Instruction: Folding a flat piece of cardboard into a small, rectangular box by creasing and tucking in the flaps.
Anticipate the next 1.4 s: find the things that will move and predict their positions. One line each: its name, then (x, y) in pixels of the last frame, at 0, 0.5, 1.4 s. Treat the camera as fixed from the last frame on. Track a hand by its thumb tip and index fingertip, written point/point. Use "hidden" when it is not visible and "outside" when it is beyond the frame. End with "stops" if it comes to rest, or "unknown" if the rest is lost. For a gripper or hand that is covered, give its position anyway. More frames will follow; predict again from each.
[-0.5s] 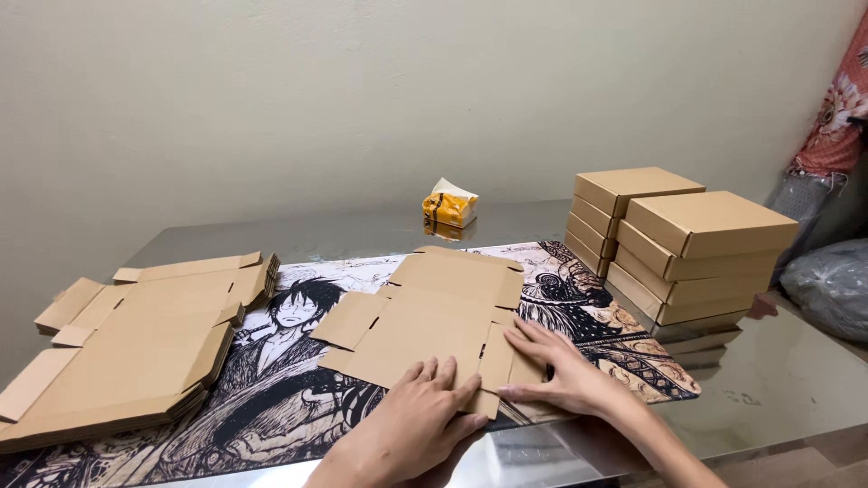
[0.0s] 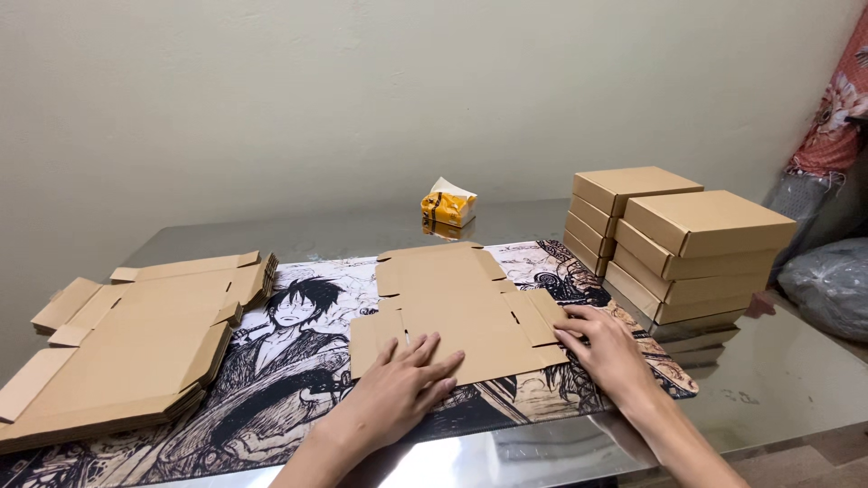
left hand: (453, 384)/(464, 353) (448, 379)/(453, 361) (427, 362)/(415, 331)
right hand: (555, 338)/(554, 322) (541, 338)/(547, 340) (529, 349)/(545, 324)

